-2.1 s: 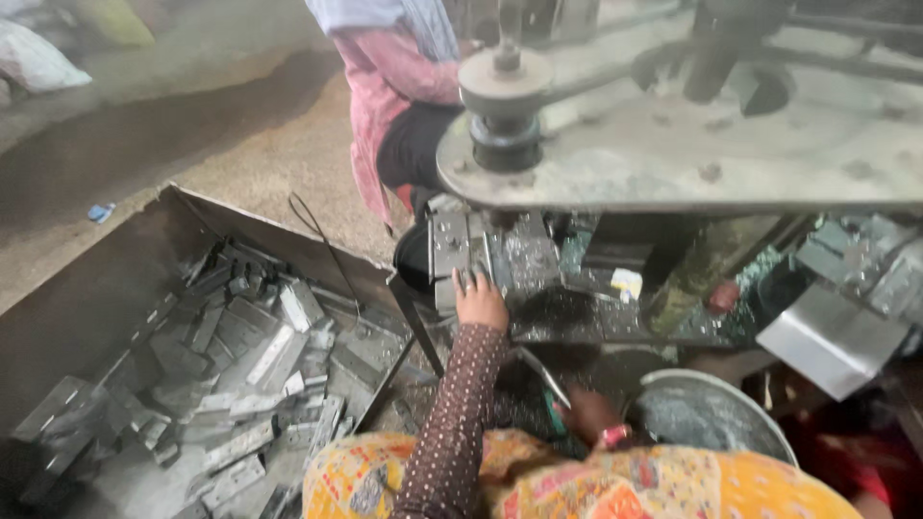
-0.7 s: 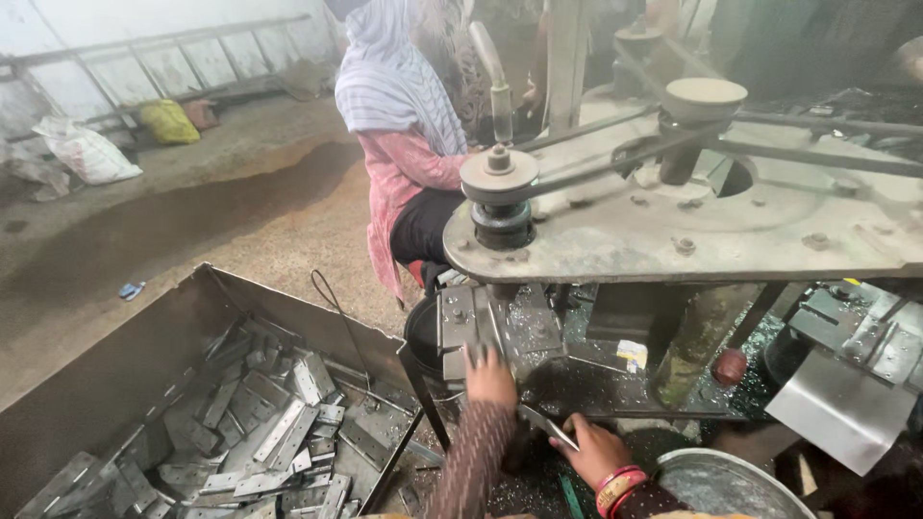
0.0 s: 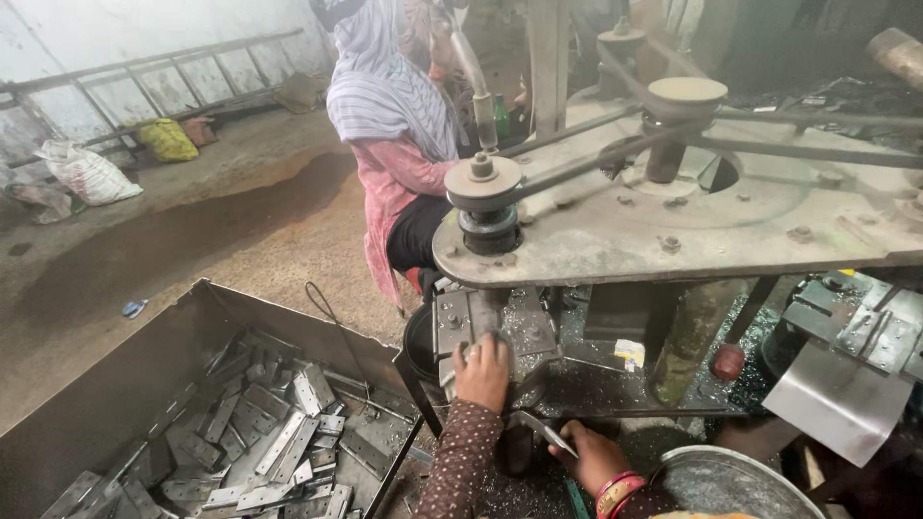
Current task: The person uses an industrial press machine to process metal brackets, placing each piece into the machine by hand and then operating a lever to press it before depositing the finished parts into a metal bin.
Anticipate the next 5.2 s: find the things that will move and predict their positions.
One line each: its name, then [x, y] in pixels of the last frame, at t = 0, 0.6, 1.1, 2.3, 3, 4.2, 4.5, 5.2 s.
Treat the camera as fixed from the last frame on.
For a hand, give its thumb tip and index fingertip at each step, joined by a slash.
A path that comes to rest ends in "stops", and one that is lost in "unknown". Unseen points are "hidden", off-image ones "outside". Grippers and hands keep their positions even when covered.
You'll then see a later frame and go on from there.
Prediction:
metal hinge bracket: [487, 343] [495, 363] [494, 355] [483, 335] [485, 335] [484, 337] [484, 332] [478, 323]
left hand: [496, 362]/[493, 350] [505, 398]/[490, 376] [509, 389]/[496, 371] [492, 373]/[483, 354] [496, 366]/[488, 346] [493, 367]/[487, 352] [494, 368]/[488, 355] [490, 351]/[487, 345]
right hand: [551, 447]/[566, 438] [550, 458]/[566, 440] [563, 488]/[578, 465] [559, 476]/[573, 467] [562, 472]/[581, 455] [556, 476]/[574, 465] [563, 493]/[581, 480] [564, 480]/[581, 471]

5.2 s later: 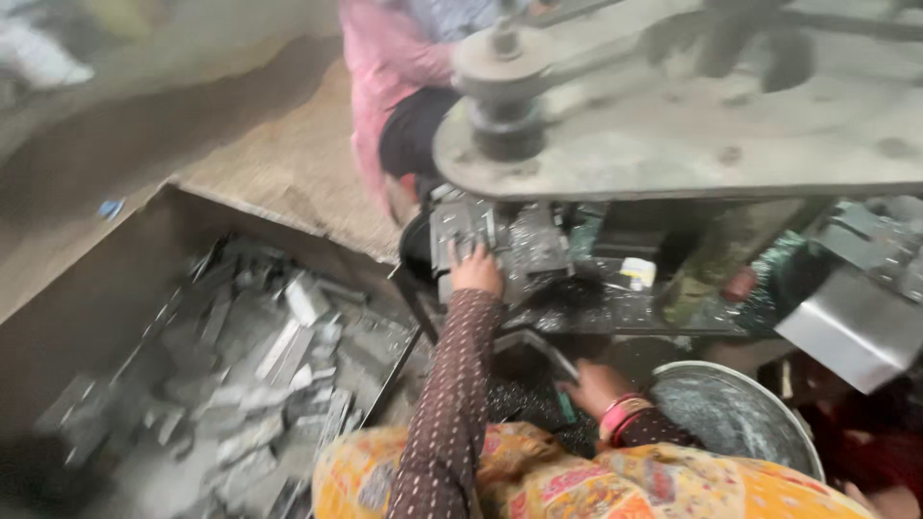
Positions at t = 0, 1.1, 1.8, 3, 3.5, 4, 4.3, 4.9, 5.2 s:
metal hinge bracket: hidden hidden [423, 272] [488, 260] [492, 268] [484, 270] stops
left hand: [496, 266]/[493, 259] [342, 386]/[341, 379] [420, 299]/[421, 275] [505, 295]/[489, 271] [507, 306]/[494, 283] [497, 307]/[485, 288] [495, 306]/[485, 290] [496, 302]/[483, 283] [496, 302]/[483, 282]
right hand: [565, 388]/[581, 380] [555, 378]/[575, 369] [549, 383]/[569, 375] [556, 385]/[574, 378] [559, 386]/[577, 377] [548, 378]/[567, 370] [548, 379]/[567, 372] [550, 383]/[568, 373] [556, 400]/[572, 391]

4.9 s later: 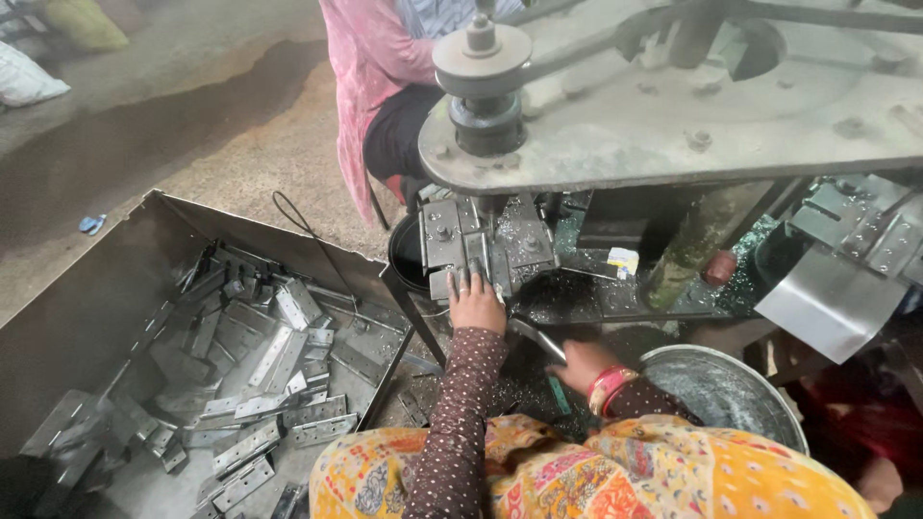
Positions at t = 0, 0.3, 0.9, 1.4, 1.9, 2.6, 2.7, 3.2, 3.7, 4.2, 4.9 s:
bent metal lever handle: [538, 337] [541, 351] [545, 355] [542, 355] [542, 357] [538, 341] [538, 340] [538, 351] [535, 339] stops
metal hinge bracket: [483, 261] [481, 257] [480, 249] [474, 236] [470, 231] [473, 229] [472, 229] [475, 240] [506, 284] [440, 283] [461, 275]
left hand: [495, 296]/[482, 278] [496, 296]/[481, 276] [496, 286]/[483, 274] [488, 274]/[481, 258] [475, 258]/[473, 250] [477, 254]/[474, 244] [476, 254]/[474, 247] [481, 277]/[479, 265] [496, 303]/[489, 297] [473, 281]/[471, 257] [436, 276]/[420, 262]
right hand: [553, 375]/[571, 364] [560, 392]/[575, 382] [561, 399]/[575, 385] [558, 395]/[573, 383] [557, 397]/[573, 387] [550, 375]/[570, 367] [549, 374]/[568, 367] [547, 370]/[571, 365] [551, 346]/[569, 327] [550, 345]/[568, 328] [548, 351]/[564, 336]

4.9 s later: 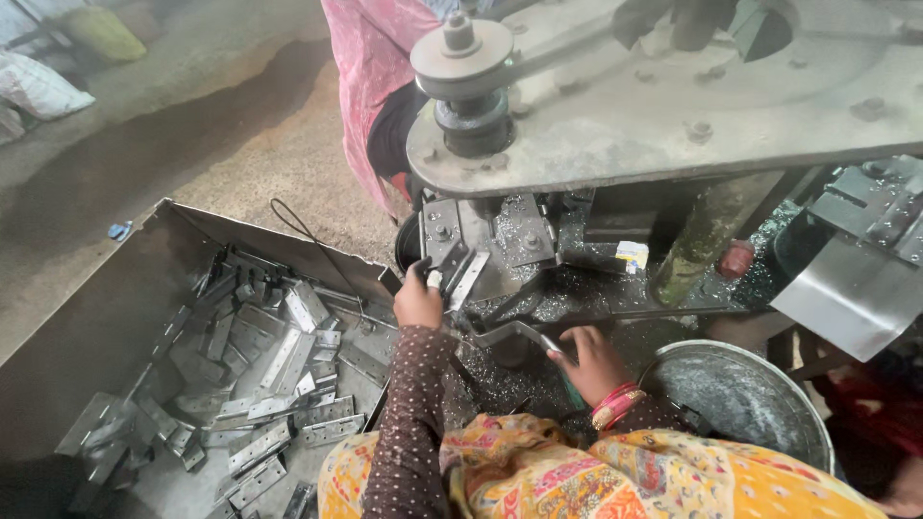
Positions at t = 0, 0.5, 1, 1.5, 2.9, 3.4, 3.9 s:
bent metal lever handle: [537, 337] [540, 341] [546, 343] [546, 337] [550, 354] [551, 350] [557, 346]
metal hinge bracket: [463, 278] [480, 278] [489, 261] [490, 262] [482, 241] [477, 229] [476, 218]
left hand: [437, 279]/[422, 266] [491, 316]/[477, 291] [501, 296]/[485, 271] [499, 297]/[486, 276] [489, 270]/[486, 256] [483, 261]/[480, 248] [490, 262]/[486, 260]
right hand: [552, 354]/[568, 338] [545, 368]/[566, 353] [559, 383]/[576, 361] [557, 372]/[575, 356] [564, 388]/[583, 379] [564, 389]/[581, 376] [572, 381]/[592, 373]

